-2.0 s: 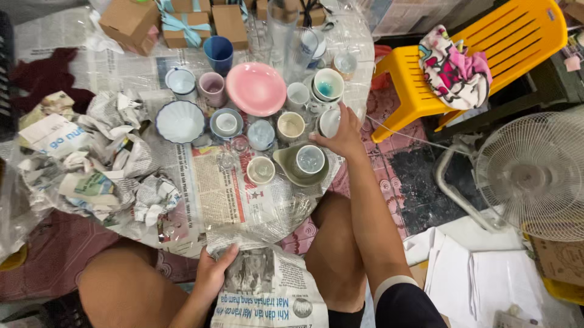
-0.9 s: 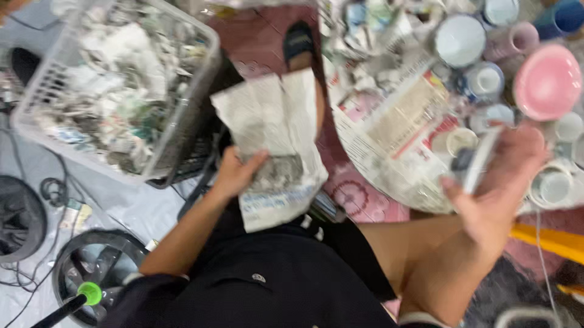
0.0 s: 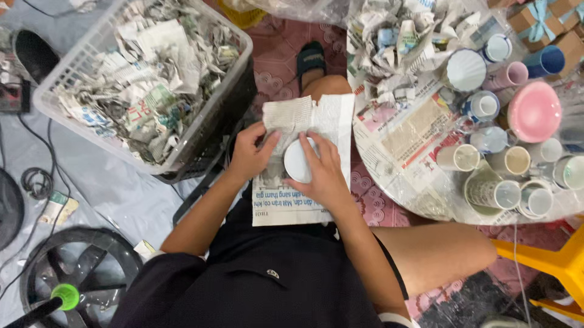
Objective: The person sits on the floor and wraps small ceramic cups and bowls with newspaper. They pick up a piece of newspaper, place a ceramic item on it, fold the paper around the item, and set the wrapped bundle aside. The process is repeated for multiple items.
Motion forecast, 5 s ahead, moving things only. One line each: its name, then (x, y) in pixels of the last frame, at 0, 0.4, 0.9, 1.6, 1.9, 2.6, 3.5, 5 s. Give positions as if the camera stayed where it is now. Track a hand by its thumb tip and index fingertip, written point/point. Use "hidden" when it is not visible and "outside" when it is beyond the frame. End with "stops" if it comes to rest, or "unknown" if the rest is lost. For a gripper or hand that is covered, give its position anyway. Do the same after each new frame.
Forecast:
newspaper sheet with blue headline and red lettering: (301, 162) (301, 180) (309, 171) (297, 178) (299, 181) (306, 173) (308, 156) (303, 153)
left hand: (279, 139)/(279, 137) (286, 175)/(296, 169) (296, 184)/(302, 169) (295, 150)/(297, 145) (318, 151)/(325, 140) (319, 149)/(324, 138) (287, 173)/(289, 164) (290, 158)/(298, 154)
right hand: (287, 186)/(301, 137) (291, 188)/(308, 145) (348, 131)/(361, 116) (308, 180)/(306, 157) (311, 183)/(311, 164) (322, 179)/(326, 158) (318, 163)/(316, 156) (306, 168)/(310, 151)

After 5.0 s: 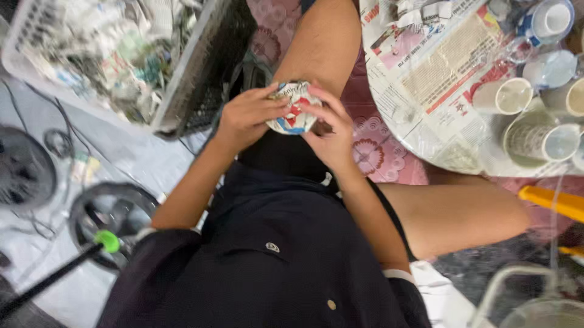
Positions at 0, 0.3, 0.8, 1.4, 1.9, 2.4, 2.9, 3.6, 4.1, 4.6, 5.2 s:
newspaper sheet with blue headline and red lettering: (293, 108) (314, 102) (553, 16) outside outside outside outside outside outside outside hidden
folded newspaper piece with blue lettering: hidden hidden hidden hidden hidden hidden hidden hidden (83, 20) (279, 80) (424, 124)
left hand: (279, 115)/(287, 110) (296, 108)/(298, 98) (523, 15)/(519, 9) outside outside (459, 11)/(461, 3) (247, 119)/(247, 111) (120, 50)/(105, 28) (57, 29)/(49, 29) (244, 35)/(245, 34) (416, 125)/(442, 85)
right hand: (298, 125)/(300, 105) (330, 120)/(345, 85) (532, 58)/(542, 48) outside (474, 9)/outside (473, 18)/outside (255, 112)/(250, 93) (219, 140)/(216, 128) (231, 125)/(231, 110) (290, 125)/(283, 108) (415, 136)/(412, 146)

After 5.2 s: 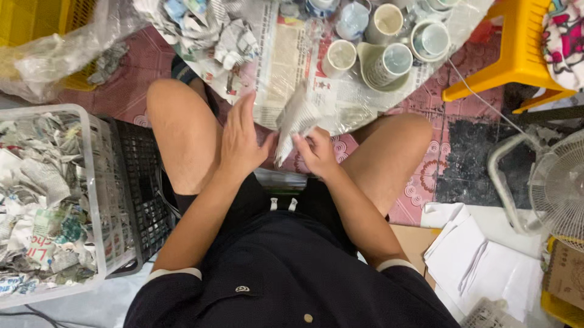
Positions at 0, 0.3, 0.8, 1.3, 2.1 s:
folded newspaper piece with blue lettering: (296, 123) (297, 128) (286, 123) (287, 126) (272, 107)
left hand: (275, 135)/(259, 101) (297, 165)/(288, 120) (264, 129)/(267, 131) (264, 126)/(267, 125) (234, 107)/(237, 103)
right hand: (297, 137)/(303, 143) (301, 132)/(302, 141) (310, 124)/(301, 130) (308, 123)/(299, 129) (324, 114)/(313, 114)

